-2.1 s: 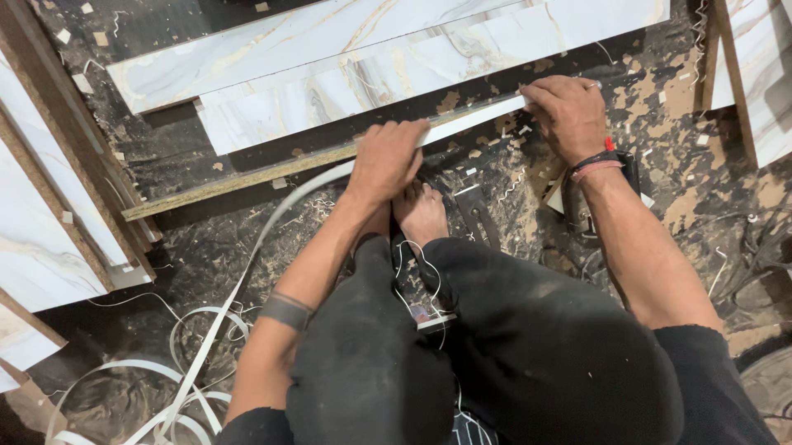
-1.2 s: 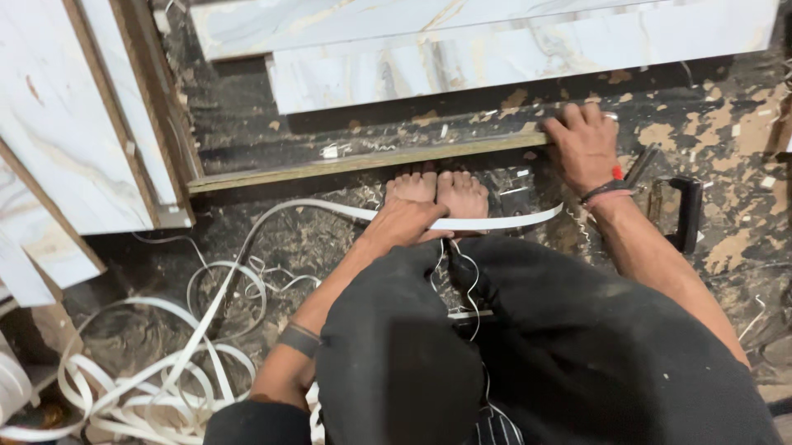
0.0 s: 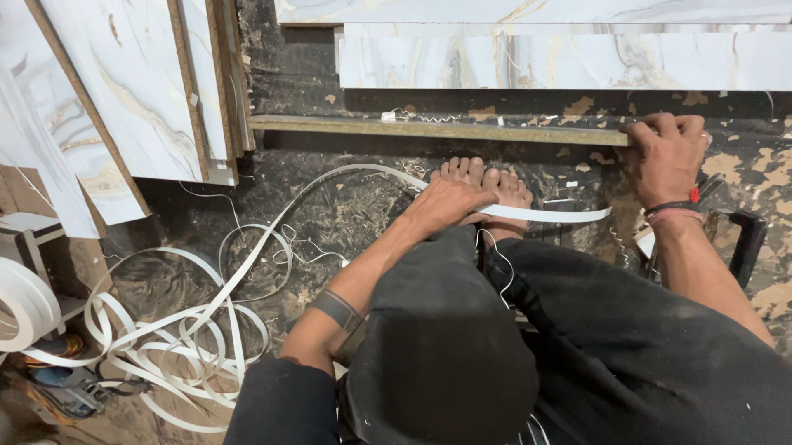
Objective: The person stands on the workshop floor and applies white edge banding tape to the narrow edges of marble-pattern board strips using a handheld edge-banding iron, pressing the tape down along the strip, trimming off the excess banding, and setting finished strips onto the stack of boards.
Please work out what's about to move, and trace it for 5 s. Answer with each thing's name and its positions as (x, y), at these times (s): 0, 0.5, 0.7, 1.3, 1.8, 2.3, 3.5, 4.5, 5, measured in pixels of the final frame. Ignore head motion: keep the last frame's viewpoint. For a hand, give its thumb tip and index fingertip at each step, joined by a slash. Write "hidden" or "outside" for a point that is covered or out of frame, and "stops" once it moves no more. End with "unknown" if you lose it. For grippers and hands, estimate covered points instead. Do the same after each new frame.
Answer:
long narrow laminated board strip: (476, 131) (480, 131) (471, 130) (483, 124) (484, 115) (485, 113) (483, 113) (473, 113) (469, 112)
white edge banding tape: (427, 187) (429, 185) (427, 186) (429, 186) (430, 179) (498, 156) (516, 131) (529, 128) (521, 125)
left hand: (489, 220)/(485, 204) (495, 212)/(510, 189) (494, 213)/(508, 191) (499, 213)/(510, 194) (494, 203)/(512, 182) (516, 169)/(532, 144) (616, 147)/(650, 137) (616, 145)/(640, 136) (615, 138)/(642, 130)
right hand: (628, 151)/(625, 139) (609, 145)/(610, 134) (607, 135)/(610, 119) (592, 158)/(584, 132) (594, 136)/(580, 115) (621, 189)/(624, 164) (664, 148)/(671, 128) (743, 243)/(749, 237) (744, 237)/(747, 236)

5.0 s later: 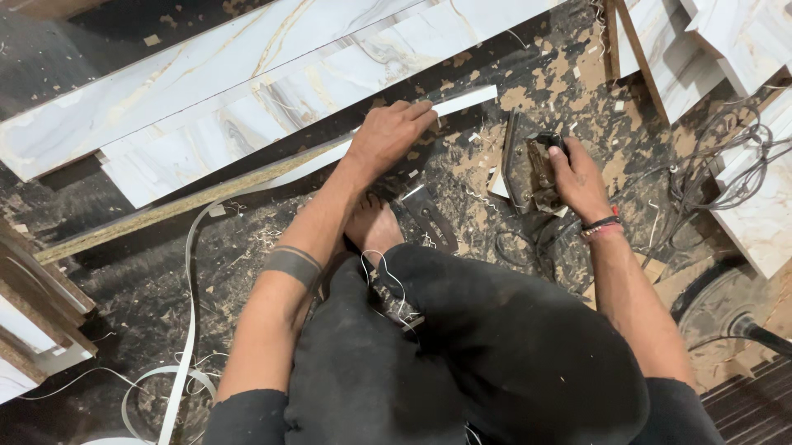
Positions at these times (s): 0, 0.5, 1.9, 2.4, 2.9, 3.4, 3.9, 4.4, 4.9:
long narrow laminated board strip: (272, 172) (265, 175) (293, 163) (289, 164) (271, 173) (264, 177) (265, 175) (255, 180) (280, 169)
white edge banding tape: (332, 155) (333, 155) (335, 153) (316, 161) (269, 187) (254, 194) (260, 187) (253, 190) (229, 191)
iron with black handle: (537, 171) (537, 169) (513, 92) (465, 96) (403, 110) (382, 118) (498, 84) (361, 131) (296, 152)
left hand: (414, 127)/(430, 110) (412, 131)/(427, 111) (416, 129)/(430, 111) (400, 132)/(409, 116) (342, 158)/(344, 145) (334, 157)/(324, 153) (338, 155)/(328, 147) (331, 158)/(320, 150) (276, 178)/(260, 168)
right hand: (555, 151)/(559, 146) (554, 150)/(559, 146) (534, 65)/(542, 56) (476, 68)/(490, 61) (405, 89)/(422, 81) (381, 104)/(396, 92) (513, 53)/(527, 48) (358, 113)/(377, 99) (284, 140)/(303, 120)

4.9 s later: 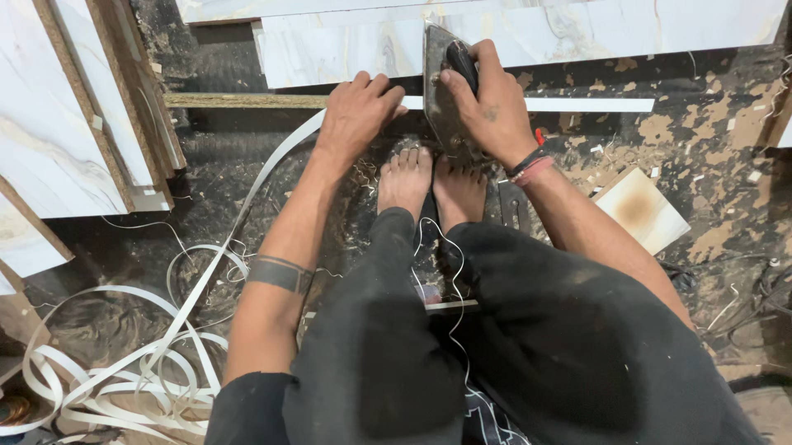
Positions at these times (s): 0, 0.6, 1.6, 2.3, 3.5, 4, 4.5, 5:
long narrow laminated board strip: (412, 104) (418, 103) (385, 103) (486, 115) (511, 115) (499, 115) (447, 115) (437, 116)
white edge banding tape: (359, 105) (414, 103) (368, 103) (479, 117) (450, 120) (492, 117) (447, 117) (430, 117)
iron with black handle: (452, 89) (649, 97) (407, 92) (671, 97) (488, 106) (675, 101) (576, 97) (496, 96)
left hand: (406, 110)/(396, 95) (400, 112)/(394, 100) (350, 107)/(343, 95) (433, 127)/(433, 114) (445, 126)/(440, 115) (432, 127)/(427, 115) (365, 128)/(363, 113) (364, 130)/(362, 112)
right hand: (446, 72)/(471, 61) (668, 76)/(685, 70) (403, 83)/(423, 61) (680, 83)/(697, 65) (484, 100)/(504, 77) (684, 77)/(703, 65) (572, 93)/(587, 70) (484, 98)/(498, 68)

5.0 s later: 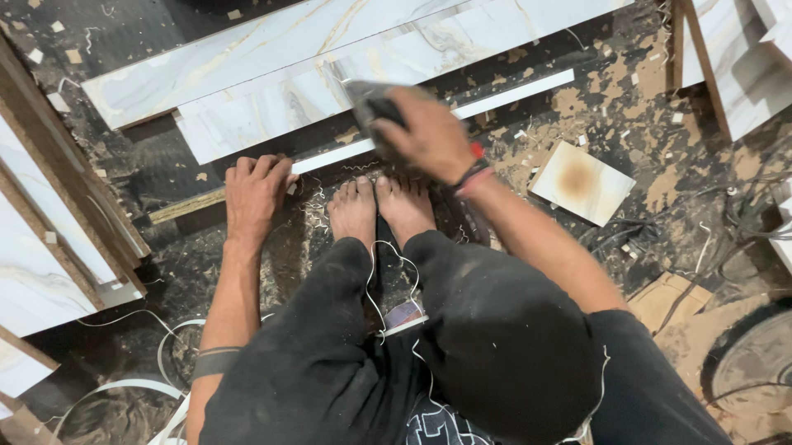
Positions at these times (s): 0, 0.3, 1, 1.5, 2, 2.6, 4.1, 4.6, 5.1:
white edge banding tape: (353, 150) (373, 145) (360, 148) (360, 149) (345, 154) (353, 152) (365, 149) (361, 150) (358, 151)
iron with black handle: (384, 120) (532, 80) (587, 170) stops
right hand: (378, 124)/(383, 95) (537, 59)/(549, 44) (613, 117)/(634, 115) (498, 61)/(513, 71) (363, 132)/(385, 124) (370, 119)/(384, 110) (506, 41)/(529, 60) (564, 16)/(556, 34) (570, 69)/(571, 72)

